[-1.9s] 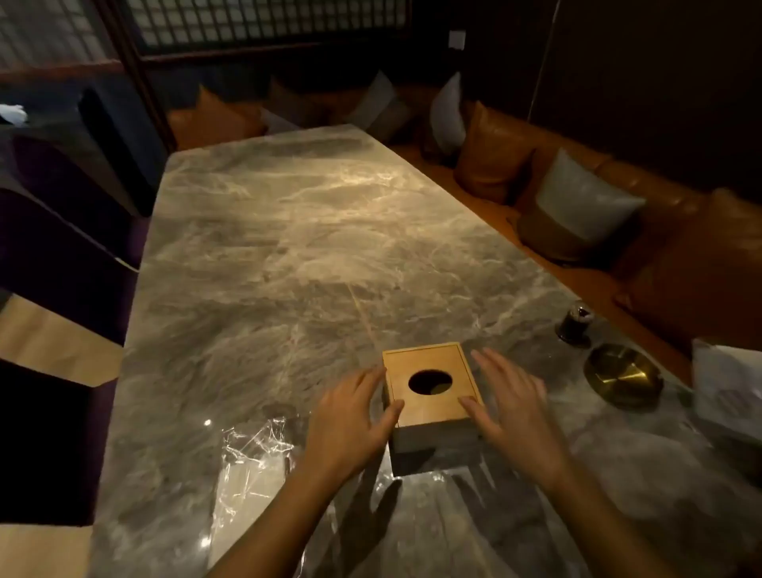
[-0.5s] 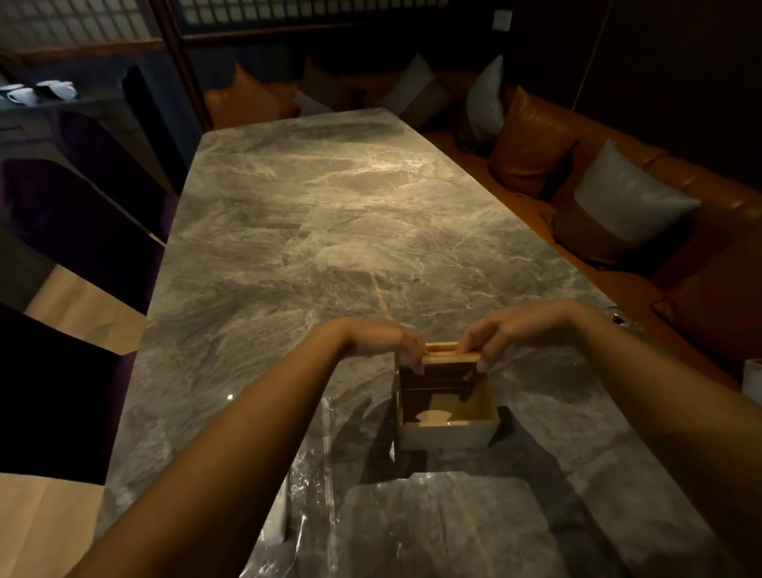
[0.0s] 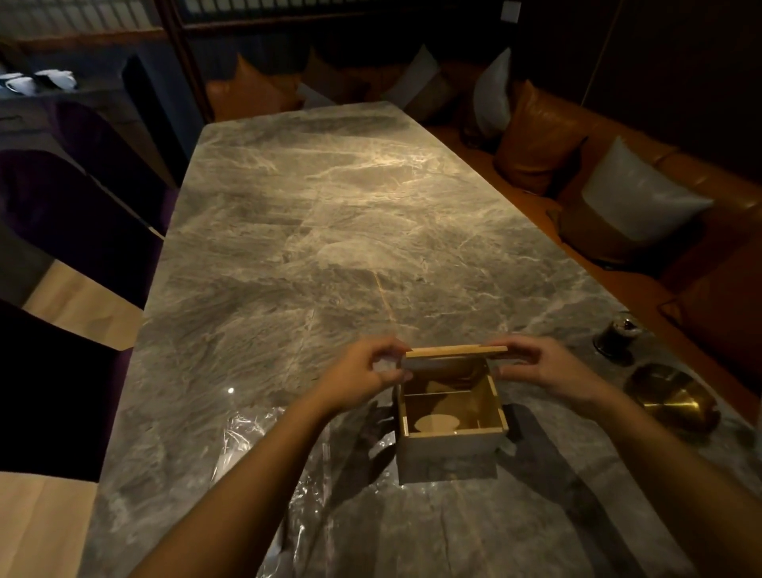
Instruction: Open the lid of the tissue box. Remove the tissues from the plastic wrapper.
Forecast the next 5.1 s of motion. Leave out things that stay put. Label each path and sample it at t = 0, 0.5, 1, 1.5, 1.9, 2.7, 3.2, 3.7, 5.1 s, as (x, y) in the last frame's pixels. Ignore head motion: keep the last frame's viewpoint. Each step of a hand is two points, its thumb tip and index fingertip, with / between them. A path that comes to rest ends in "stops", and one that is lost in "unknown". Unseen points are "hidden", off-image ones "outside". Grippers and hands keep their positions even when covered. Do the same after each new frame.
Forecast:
wooden tissue box lid: (454, 353) (445, 337) (439, 327) stops
stack of white tissues: (236, 459) (236, 459) (236, 459) (236, 459) (236, 459) (225, 505) (145, 511) (149, 519) (97, 551)
clear plastic wrapper: (292, 501) (292, 501) (292, 501) (292, 501) (292, 501) (282, 523) (241, 534) (224, 531) (215, 547)
left hand: (407, 371)/(416, 353) (409, 338)/(416, 339) (405, 327)/(410, 336) (353, 343)/(353, 338) (294, 426)/(282, 403) (280, 520)/(262, 495) (133, 519)/(138, 524) (136, 513)/(113, 499) (61, 565)/(58, 546)
right hand: (490, 372)/(479, 350) (469, 332)/(468, 335) (462, 318)/(467, 336) (448, 320)/(454, 322) (332, 432)/(328, 398) (302, 531)/(300, 493) (307, 522)/(299, 484) (307, 514)/(299, 484) (281, 523)/(265, 487)

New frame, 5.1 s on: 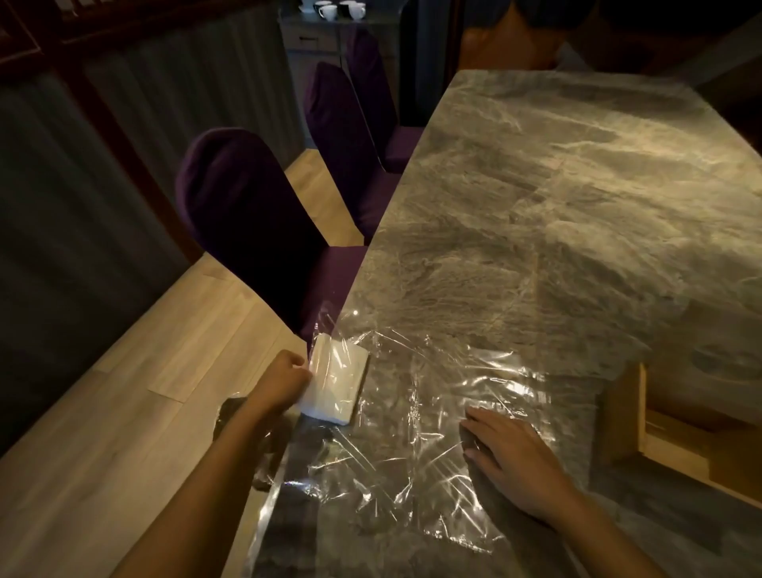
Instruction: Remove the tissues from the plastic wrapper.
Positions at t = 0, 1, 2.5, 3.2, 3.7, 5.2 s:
stack of white tissues: (336, 379) (437, 335) (443, 342) (443, 342) (443, 342) (449, 377)
clear plastic wrapper: (411, 429) (438, 426) (423, 427) (421, 434) (413, 438) (437, 458)
left hand: (309, 374)/(306, 361) (420, 363)/(428, 342) (395, 506)/(409, 450) (381, 538)/(416, 478) (394, 472)/(395, 476) (421, 381)/(432, 361)
right hand: (463, 444)/(453, 408) (416, 559)/(410, 534) (418, 519)/(411, 492) (443, 491)/(442, 452) (424, 560)/(425, 496) (451, 388)/(449, 392)

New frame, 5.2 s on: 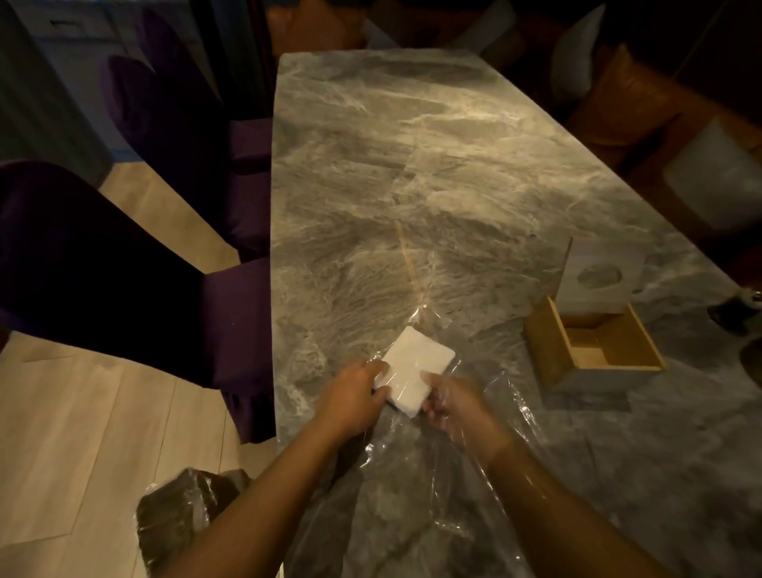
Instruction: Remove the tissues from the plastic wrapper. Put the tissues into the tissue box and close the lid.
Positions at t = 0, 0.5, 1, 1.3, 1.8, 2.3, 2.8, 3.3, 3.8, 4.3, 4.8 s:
stack of white tissues: (413, 369) (412, 364) (563, 398) (716, 387) (569, 411) (546, 456) (531, 374) (589, 361) (628, 317) (592, 336) (578, 347)
clear plastic wrapper: (429, 447) (431, 440) (433, 432) (450, 428) (401, 407) stops
left hand: (388, 384)/(388, 361) (392, 393)/(394, 363) (369, 379)/(364, 368) (371, 376)/(364, 363) (453, 350)/(457, 352) (538, 404)/(530, 414) (498, 353)/(505, 356) (549, 342)/(556, 349) (591, 304)/(605, 318) (572, 315)/(554, 325) (551, 336)/(534, 331)
right hand: (419, 379)/(419, 384) (407, 372)/(415, 371) (565, 402)/(554, 389) (719, 391)/(703, 385) (582, 423)/(575, 410) (549, 453)/(528, 432) (582, 400)/(569, 401) (628, 373)/(619, 378) (657, 320)/(657, 329) (615, 335)/(613, 340) (600, 344)/(597, 339)

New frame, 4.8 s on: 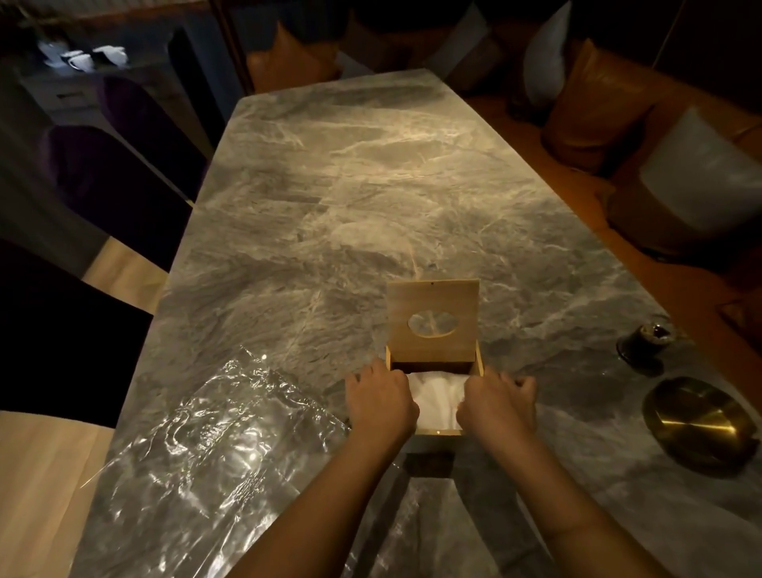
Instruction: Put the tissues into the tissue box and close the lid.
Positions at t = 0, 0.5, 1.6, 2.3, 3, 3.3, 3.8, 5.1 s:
wooden tissue box lid: (433, 322) (433, 322) (433, 322) (433, 322) (433, 322) (436, 323) (438, 351) (434, 389)
left hand: (399, 388)/(389, 381) (411, 434)/(411, 416) (410, 417)/(408, 418) (405, 413)/(396, 406) (383, 341)/(370, 310) (397, 352)/(408, 332) (386, 354)/(395, 351) (421, 393)/(412, 338)
right hand: (461, 394)/(464, 387) (467, 413)/(464, 405) (473, 414)/(468, 425) (474, 411)/(479, 415) (493, 336)/(482, 329) (462, 351)/(458, 332) (476, 353)/(468, 357) (456, 375)/(459, 337)

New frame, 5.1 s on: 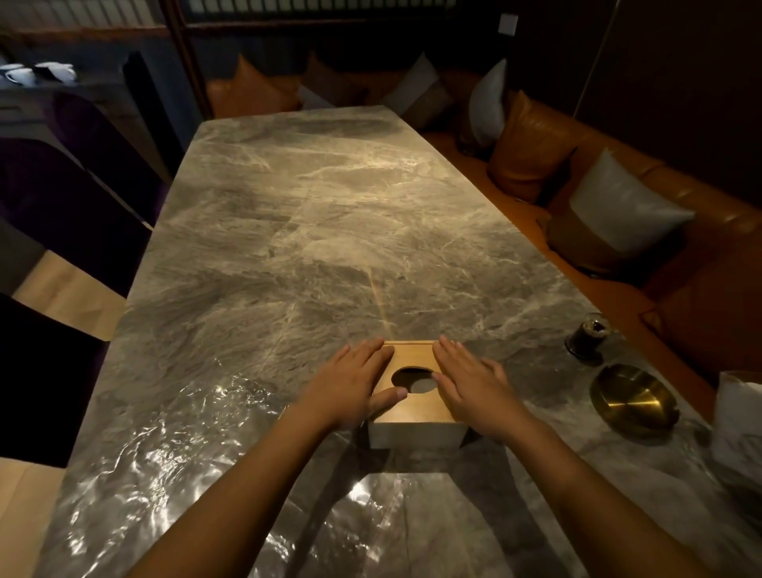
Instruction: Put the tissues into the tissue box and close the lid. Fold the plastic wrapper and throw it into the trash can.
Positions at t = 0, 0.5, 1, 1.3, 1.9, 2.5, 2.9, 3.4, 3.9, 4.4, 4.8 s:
clear plastic wrapper: (208, 477) (208, 477) (177, 555) (188, 556) (210, 561) (188, 552) (197, 547) (190, 469) (191, 481) (149, 531) (162, 498)
left hand: (404, 386)/(391, 339) (292, 412)/(282, 380) (162, 543)/(154, 518) (171, 557)/(175, 551) (130, 553)/(91, 543) (85, 534)/(88, 550) (100, 559)/(109, 567) (51, 504)/(40, 522) (60, 458)/(92, 451) (94, 437)/(87, 397) (170, 394)/(194, 337)
right hand: (433, 370)/(434, 336) (355, 379)/(356, 348) (256, 464)/(259, 446) (286, 482)/(288, 473) (294, 470)/(305, 454) (293, 453)/(289, 464) (302, 447)/(300, 455) (332, 399)/(325, 398) (331, 373)/(314, 378) (331, 351)/(323, 313) (281, 403)/(269, 397)

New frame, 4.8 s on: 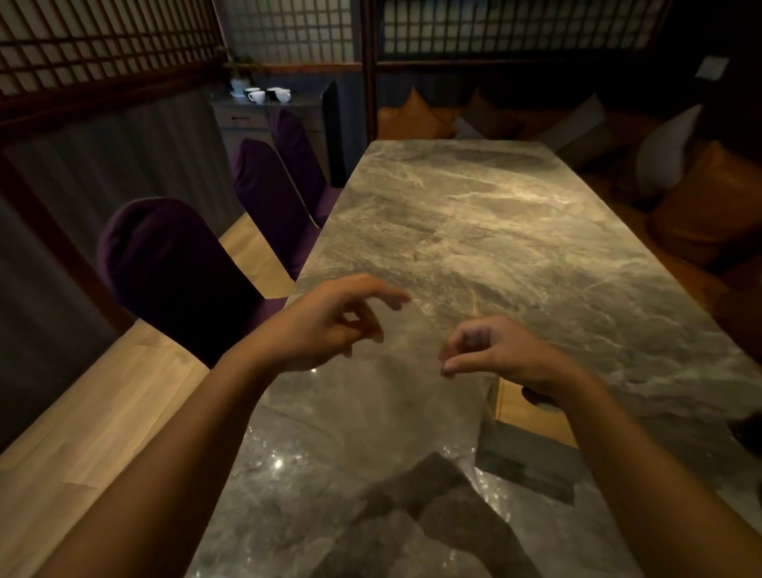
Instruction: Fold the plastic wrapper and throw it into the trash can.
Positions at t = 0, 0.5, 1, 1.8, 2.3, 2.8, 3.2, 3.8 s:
clear plastic wrapper: (387, 387) (408, 347) (429, 365) (453, 416) (466, 451) (452, 431) (449, 386) (395, 387)
left hand: (385, 328)/(418, 291) (384, 373)/(386, 362) (380, 353)/(389, 362) (381, 365)/(405, 360) (369, 376)/(385, 378) (436, 402)/(445, 400) (416, 373)/(421, 365) (360, 382)/(359, 372)
right hand: (442, 367)/(438, 357) (475, 333)/(474, 333) (483, 357)/(482, 359) (521, 377)/(514, 377) (529, 390)/(522, 402) (492, 341)/(483, 305) (473, 385)/(489, 340) (426, 379)/(425, 376)

